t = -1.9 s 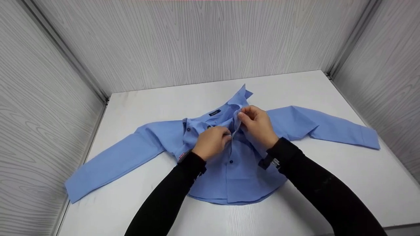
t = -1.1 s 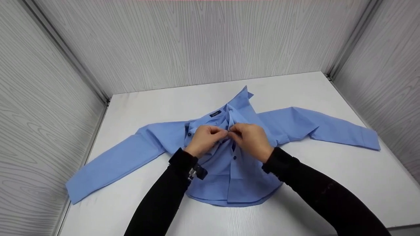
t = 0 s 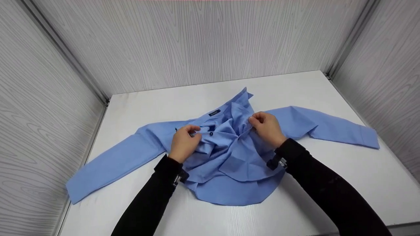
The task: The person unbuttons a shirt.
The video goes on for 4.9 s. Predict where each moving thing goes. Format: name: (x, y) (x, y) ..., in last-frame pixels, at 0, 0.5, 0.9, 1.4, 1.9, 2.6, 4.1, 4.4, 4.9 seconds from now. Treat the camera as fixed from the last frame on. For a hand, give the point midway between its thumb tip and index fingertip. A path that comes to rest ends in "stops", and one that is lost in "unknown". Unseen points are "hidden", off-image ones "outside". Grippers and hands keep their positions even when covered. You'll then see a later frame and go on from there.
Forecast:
left hand: (200, 126) (234, 141) (230, 139) (232, 141) (230, 141) (229, 143) (158, 145) (152, 149) (149, 147)
right hand: (247, 117) (238, 119) (232, 138) (232, 145) (231, 142) (237, 142) (293, 129) (302, 133) (305, 134)

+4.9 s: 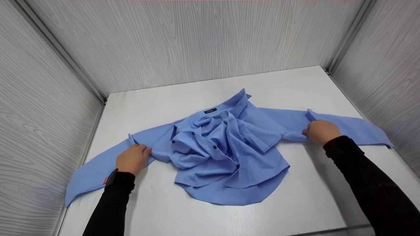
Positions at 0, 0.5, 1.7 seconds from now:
left hand: (147, 146) (167, 130) (180, 130)
right hand: (304, 131) (300, 126) (252, 111)

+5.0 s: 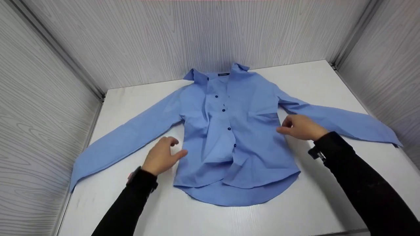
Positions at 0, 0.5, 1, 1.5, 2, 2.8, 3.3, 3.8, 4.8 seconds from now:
light blue button-up shirt: (230, 134) (230, 135) (230, 135) (228, 137) (230, 144) stops
left hand: (182, 145) (192, 177) (178, 174) (160, 169) (153, 184) (120, 161) (167, 152) (177, 140) (210, 169)
right hand: (275, 126) (272, 172) (273, 175) (291, 153) (304, 149) (324, 128) (299, 120) (273, 124) (261, 123)

